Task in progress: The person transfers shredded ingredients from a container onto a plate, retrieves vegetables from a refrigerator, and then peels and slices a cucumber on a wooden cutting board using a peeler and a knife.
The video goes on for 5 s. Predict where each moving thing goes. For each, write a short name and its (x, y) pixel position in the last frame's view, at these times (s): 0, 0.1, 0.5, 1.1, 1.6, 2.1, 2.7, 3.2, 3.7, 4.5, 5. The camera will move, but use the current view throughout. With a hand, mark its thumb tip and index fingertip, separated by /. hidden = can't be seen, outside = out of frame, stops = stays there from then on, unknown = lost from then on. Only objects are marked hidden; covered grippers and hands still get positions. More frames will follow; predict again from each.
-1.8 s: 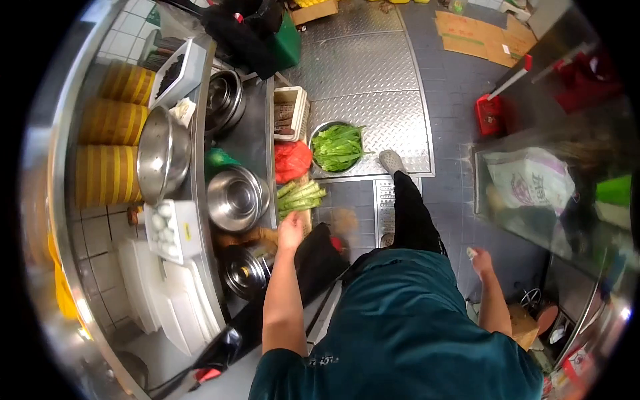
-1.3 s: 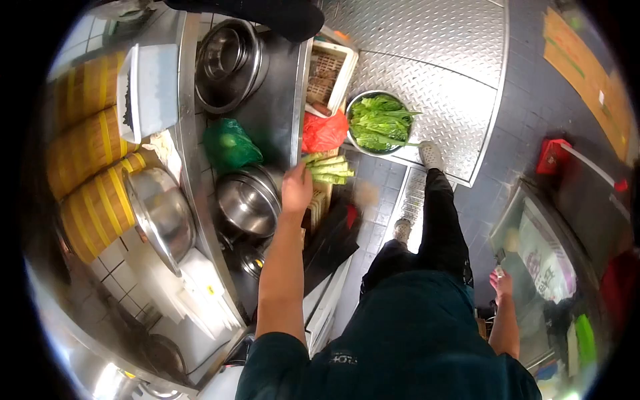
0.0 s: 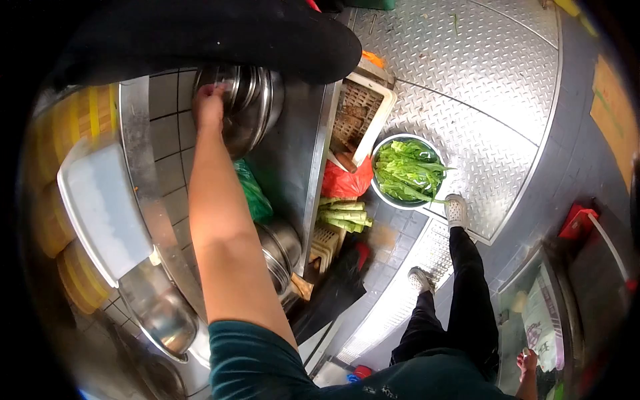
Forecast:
small steel bowl: (216, 86) (215, 87) (237, 159) (303, 355) (414, 393) (423, 395) outside outside outside outside (285, 387)
left hand: (221, 85)/(218, 88) (205, 85)/(204, 90) (225, 194)/(228, 177) (301, 362)/(301, 361) (410, 391)/(411, 388) (420, 393)/(424, 391) outside outside outside outside (293, 390)/(291, 388)
right hand: (524, 349)/(524, 349) (525, 348)/(524, 348) (525, 337)/(525, 336) (531, 302)/(530, 300) (433, 335)/(432, 325) (352, 363)/(351, 358) (324, 390)/(323, 386) (322, 396)/(321, 393) outside/(314, 399) outside (297, 399)/(294, 398)

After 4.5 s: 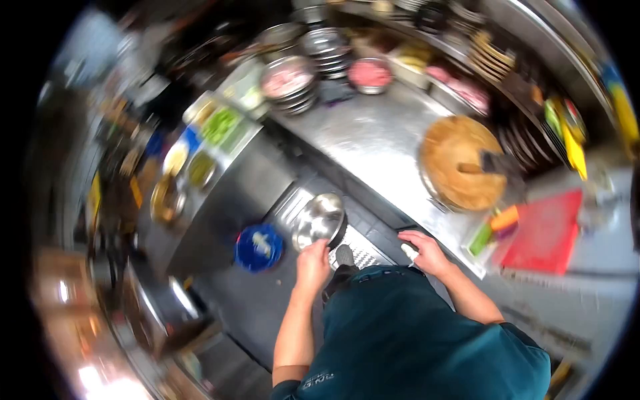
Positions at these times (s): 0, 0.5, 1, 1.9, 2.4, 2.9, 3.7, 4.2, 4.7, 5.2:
small steel bowl: (319, 222) (383, 134) (406, 126) stops
carrot piece: (504, 218) (504, 218) (504, 218) (504, 218) (509, 220) (506, 221) (514, 191) (525, 185) stops
purple eggplant piece: (506, 231) (506, 231) (506, 231) (506, 232) (508, 239) (497, 275) (503, 261) (489, 291) (487, 289) (489, 279)
large green cucumber chunk: (481, 239) (481, 239) (481, 239) (481, 239) (481, 239) (481, 239) (481, 239) (477, 249) (517, 199) (491, 170)
left hand: (326, 249)/(327, 243) (372, 158)/(379, 155) (466, 173)/(473, 157) (468, 173)/(480, 163) (512, 215)/(522, 207) (513, 218)/(519, 208) (512, 184)/(517, 179) (480, 240)/(482, 245) (515, 208)/(522, 192) (490, 181)/(493, 156)
right hand: (407, 250)/(401, 237) (462, 262)/(471, 254) (508, 236)/(518, 237) (498, 235)/(497, 242) (506, 237)/(502, 245) (494, 275)/(489, 286) (502, 262)/(497, 270) (490, 291)/(486, 295) (489, 289)/(484, 294) (492, 279)/(489, 285)

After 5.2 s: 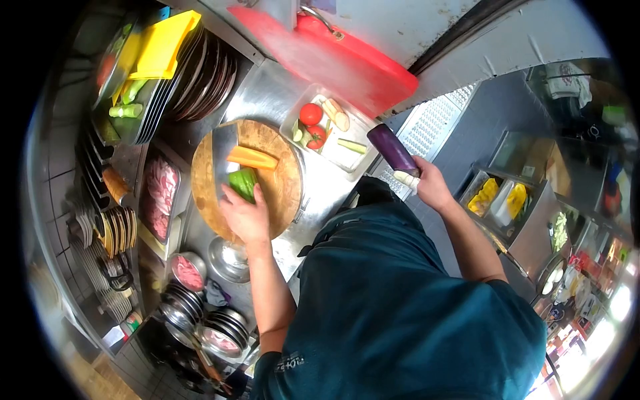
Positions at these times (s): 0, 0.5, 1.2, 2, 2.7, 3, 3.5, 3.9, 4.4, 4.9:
cleaver with wooden handle: (225, 157) (225, 157) (225, 157) (225, 157) (225, 157) (227, 170) (233, 229) (235, 230) (228, 230) (224, 221)
carrot piece: (253, 158) (253, 158) (253, 158) (265, 157) (343, 153) (348, 148) stops
purple eggplant piece: (393, 151) (406, 158) (356, 131) (338, 133) stops
large green cucumber chunk: (242, 184) (244, 192) (244, 192) (244, 192) (244, 192) (244, 192) (244, 192) (268, 192) (244, 206) (238, 208)
thin cucumber strip: (352, 146) (313, 164) (257, 192) (224, 219) (263, 120) stops
left hand: (257, 186)/(223, 185) (355, 149)/(356, 145) (259, 196)/(250, 194) (228, 223)/(221, 225) (223, 205)/(214, 197) (245, 223)/(232, 211) (258, 267)/(246, 262) (263, 267)/(253, 263) (253, 266)/(225, 253) (261, 278)/(234, 258)
right hand: (394, 176)/(402, 164) (406, 182)/(415, 167) (360, 156)/(370, 134) (276, 174)/(276, 148) (345, 168)/(343, 140) (287, 171)/(274, 147) (284, 103)/(275, 91) (284, 208)/(255, 188) (259, 221)/(233, 205) (271, 211)/(245, 209)

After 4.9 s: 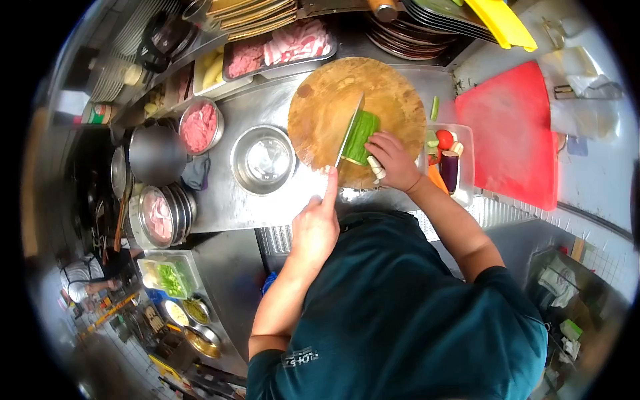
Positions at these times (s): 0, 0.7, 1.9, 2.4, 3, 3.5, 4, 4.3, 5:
cleaver with wooden handle: (349, 132) (357, 138) (327, 110) (313, 103) (308, 112) stops
large green cucumber chunk: (360, 137) (359, 137) (380, 143) (424, 167) (462, 172) (463, 178) stops
lengthwise cucumber wedge: hidden hidden (345, 130) (345, 130) (349, 125) (355, 141) (361, 152) stops
metal peeler: (587, 92) (587, 92) (587, 92) (587, 92) (587, 92) (587, 92) (587, 92) (609, 96) hidden
left hand: (326, 210)/(331, 170) (336, 213)/(344, 166) (322, 180)/(310, 140) (324, 147)/(318, 127) (337, 136)/(335, 111) (353, 137)/(340, 117) (500, 117)/(504, 103) (602, 107)/(600, 89) (622, 123)/(613, 98)
right hand: (377, 167)/(368, 144) (375, 159)/(368, 143) (379, 150)/(403, 129) (429, 173)/(439, 157) (462, 191)/(473, 176) (425, 177)/(429, 157) (466, 201)/(479, 179) (463, 227)/(478, 213) (496, 228)/(513, 221)

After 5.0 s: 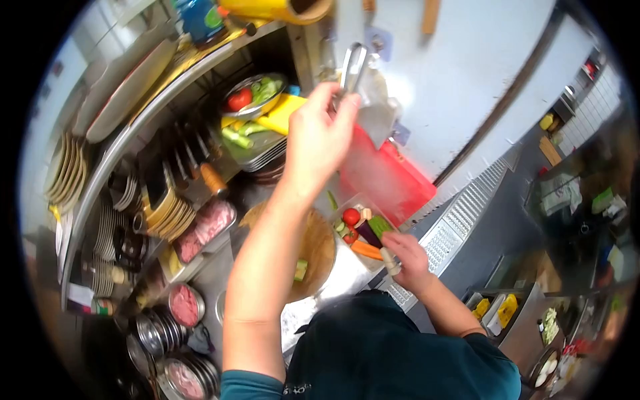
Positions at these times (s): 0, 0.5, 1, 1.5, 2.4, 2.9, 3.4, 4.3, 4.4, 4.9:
metal peeler: (350, 73) (326, 270) (346, 240) (334, 255) (304, 265) (303, 259) (302, 261) (304, 258) (303, 260) (305, 254)
left hand: (354, 98)/(342, 91) (323, 280)/(316, 280) (274, 280)/(271, 256) (289, 287)/(277, 274) (293, 294)/(284, 281) (288, 290)/(280, 278) stops
right hand: (384, 253)/(385, 239) (335, 275)/(325, 268) (331, 259)/(338, 256) (320, 253)/(326, 258) (290, 271)/(292, 273) (290, 261)/(293, 264) (289, 265)/(293, 265) (290, 263)/(294, 264) (288, 268)/(292, 269) (291, 263)/(293, 263)

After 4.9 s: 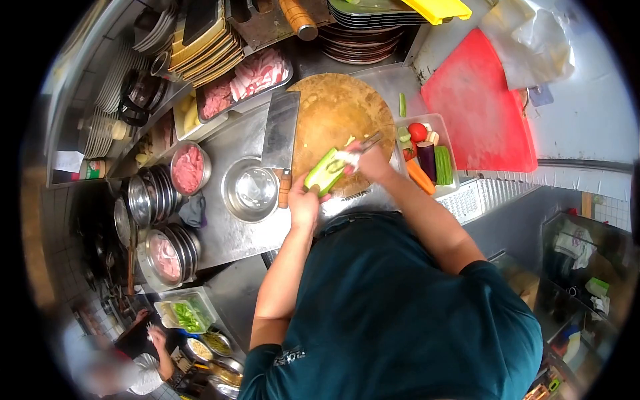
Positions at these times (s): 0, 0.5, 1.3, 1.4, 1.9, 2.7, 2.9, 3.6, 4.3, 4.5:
metal peeler: (356, 151) (352, 143) (344, 146) (362, 128) (363, 131) (369, 138) (345, 156) (370, 135) (360, 128) (356, 134)
left hand: (317, 185)/(314, 171) (318, 187)/(318, 178) (318, 190)/(319, 182) (316, 188)/(317, 180) (313, 186)/(314, 175) (312, 184)/(308, 173) (311, 185)/(308, 173) (314, 166)/(311, 154) (307, 185)/(301, 172) (321, 186)/(322, 171)
right hand: (339, 155)/(341, 156) (336, 151)/(340, 152) (327, 158)/(333, 157) (346, 131)/(351, 134) (345, 136)/(347, 138) (347, 143)/(351, 147) (336, 156)/(337, 157) (354, 129)/(356, 133) (345, 130)/(346, 133) (345, 135)/(342, 137)

